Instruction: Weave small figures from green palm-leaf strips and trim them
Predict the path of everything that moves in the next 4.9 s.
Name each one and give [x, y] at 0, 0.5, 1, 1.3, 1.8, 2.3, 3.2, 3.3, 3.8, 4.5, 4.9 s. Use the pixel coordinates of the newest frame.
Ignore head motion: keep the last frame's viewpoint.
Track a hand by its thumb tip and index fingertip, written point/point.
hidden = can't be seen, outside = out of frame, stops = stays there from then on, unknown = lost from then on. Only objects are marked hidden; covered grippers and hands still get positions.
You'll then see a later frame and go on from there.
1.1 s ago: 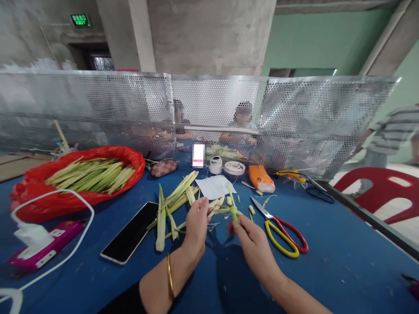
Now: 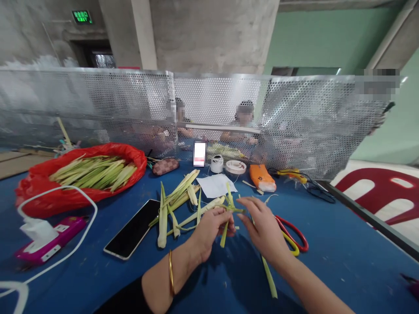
woven palm-leaf figure: [230, 209] [231, 213] [228, 213] [229, 212] [233, 225] [239, 234] [242, 244] [241, 245] [242, 240] [229, 213] [234, 230]
left hand: [232, 210]/[231, 222] [232, 207]/[232, 206] [237, 214]/[230, 225] [232, 211]/[225, 223] [237, 212]/[239, 229] [245, 236]/[240, 241] [242, 244]/[238, 248] [243, 246]/[239, 251] [249, 241]/[245, 252] [234, 213]/[230, 215] [241, 219]/[241, 231]
right hand: [240, 214]/[237, 214] [236, 216]/[239, 231] [235, 221]/[236, 234] [235, 224]/[238, 240] [240, 209]/[238, 218] [239, 212]/[239, 226] [236, 224]/[240, 234] [238, 224]/[240, 234] [239, 218]/[239, 226] [232, 225]/[241, 244] [241, 211]/[240, 222]

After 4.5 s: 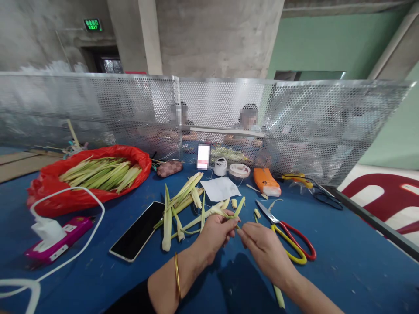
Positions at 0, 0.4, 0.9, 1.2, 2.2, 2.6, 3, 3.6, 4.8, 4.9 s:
woven palm-leaf figure: [235, 217] [241, 235] [235, 215] [237, 213] [236, 215] [240, 219] [238, 227] [247, 239] [237, 218] [238, 217]
left hand: [241, 216]/[236, 219] [247, 224]/[248, 235] [241, 215]/[241, 215] [245, 218]/[244, 210] [243, 219]/[241, 214] [245, 221]/[243, 221] [240, 213]/[243, 224] [254, 232]/[252, 244] [231, 209]/[237, 215] [238, 215]/[240, 220]
right hand: [239, 229]/[247, 249] [248, 216]/[247, 226] [253, 211]/[249, 217] [236, 225]/[235, 241] [242, 222]/[245, 232] [243, 227]/[254, 246] [249, 213]/[248, 225] [253, 213]/[248, 220] [240, 224]/[243, 242] [240, 224]/[243, 242]

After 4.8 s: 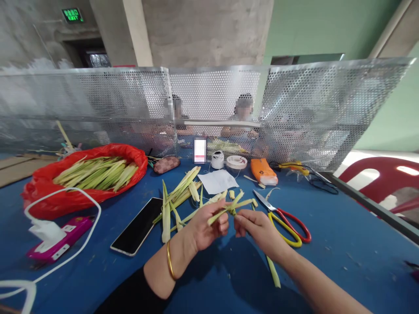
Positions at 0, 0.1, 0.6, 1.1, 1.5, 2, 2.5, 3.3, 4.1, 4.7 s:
woven palm-leaf figure: [232, 208] [233, 208] [229, 205] [232, 213] [232, 215] [230, 203] [229, 204] [242, 237] [233, 212] [235, 213]
left hand: [226, 200]/[232, 206] [232, 205]/[235, 210] [236, 208]/[234, 211] [241, 211]/[237, 213] [238, 214]/[232, 213] [235, 207]/[231, 200] [233, 208]/[230, 200] [248, 232]/[249, 243] [238, 210]/[239, 214] [239, 217]/[242, 211]
right hand: [235, 214]/[238, 231] [235, 214]/[238, 231] [235, 216]/[237, 231] [242, 208]/[240, 211] [244, 205]/[243, 212] [234, 216]/[238, 232] [234, 218]/[239, 233] [244, 207]/[248, 217] [238, 223]/[231, 222] [231, 232]/[228, 237]

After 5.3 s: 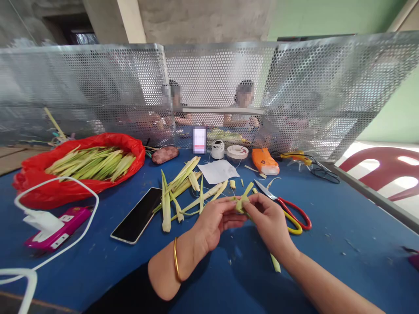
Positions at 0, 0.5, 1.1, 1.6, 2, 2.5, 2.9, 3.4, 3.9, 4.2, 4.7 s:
woven palm-leaf figure: [242, 204] [237, 204] [232, 200] [241, 202] [240, 200] [236, 198] [238, 197] [235, 194] [238, 198] [238, 198] [234, 190]
left hand: [241, 204]/[244, 201] [243, 206]/[243, 201] [236, 202]/[239, 201] [245, 207]/[247, 209] [242, 204]/[242, 201] [237, 200]/[238, 200] [237, 199]/[240, 200] [235, 197]/[238, 196] [244, 202]/[242, 197] [243, 202]/[239, 196] [233, 195]/[233, 193]
right hand: [244, 201]/[248, 209] [242, 205]/[248, 212] [244, 207]/[234, 209] [243, 202]/[249, 207] [242, 199]/[249, 202] [246, 199]/[241, 199] [245, 198]/[244, 197] [246, 200]/[242, 198] [247, 202]/[248, 207] [245, 206]/[245, 211] [249, 197]/[249, 188]

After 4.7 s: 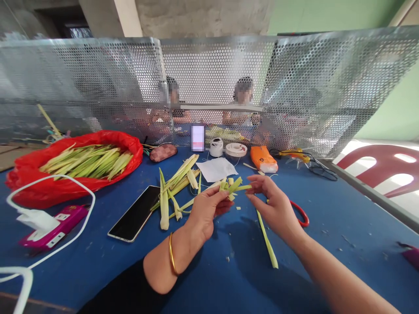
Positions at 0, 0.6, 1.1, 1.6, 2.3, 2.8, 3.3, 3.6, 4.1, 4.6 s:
woven palm-leaf figure: [232, 188] [234, 198] [235, 199] [238, 203] [235, 200] [238, 200] [241, 203] [239, 207] [244, 219] [246, 225]
left hand: [231, 192]/[230, 190] [238, 200]/[238, 196] [238, 202]/[238, 196] [242, 205]/[243, 200] [241, 203]/[242, 202] [237, 201]/[239, 200] [243, 207]/[247, 206] [244, 211]/[244, 213] [242, 222]/[243, 224] [244, 230]/[242, 236]
right hand: [247, 194]/[247, 185] [244, 197]/[241, 197] [243, 199]/[243, 205] [243, 197]/[244, 205] [242, 198]/[239, 197] [243, 198]/[243, 196] [240, 203]/[240, 193] [236, 204]/[236, 201] [237, 208]/[245, 212] [238, 210]/[247, 216]

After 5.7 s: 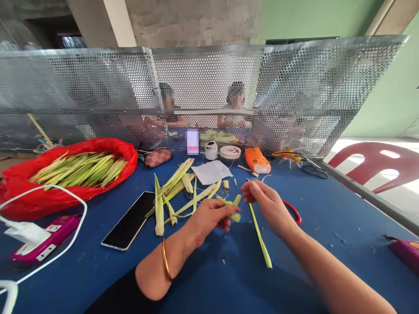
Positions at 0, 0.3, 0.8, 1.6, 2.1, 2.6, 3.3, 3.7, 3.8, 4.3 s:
woven palm-leaf figure: [233, 208] [236, 213] [221, 194] [230, 196] [228, 194] [226, 196] [228, 199] [227, 203] [226, 203] [227, 210]
left hand: [241, 208]/[241, 215] [245, 215]/[237, 227] [226, 190]/[229, 193] [236, 199]/[238, 194] [233, 196]/[239, 196] [232, 199]/[231, 192] [234, 207]/[233, 197] [237, 210]/[230, 203] [236, 210]/[230, 203] [236, 201]/[231, 206]
right hand: [245, 186]/[243, 197] [233, 200]/[239, 209] [222, 210]/[223, 215] [230, 209]/[235, 214] [229, 205]/[227, 214] [227, 212]/[231, 229] [230, 199]/[235, 215] [232, 202]/[241, 220] [233, 203]/[242, 221] [233, 202]/[244, 218]

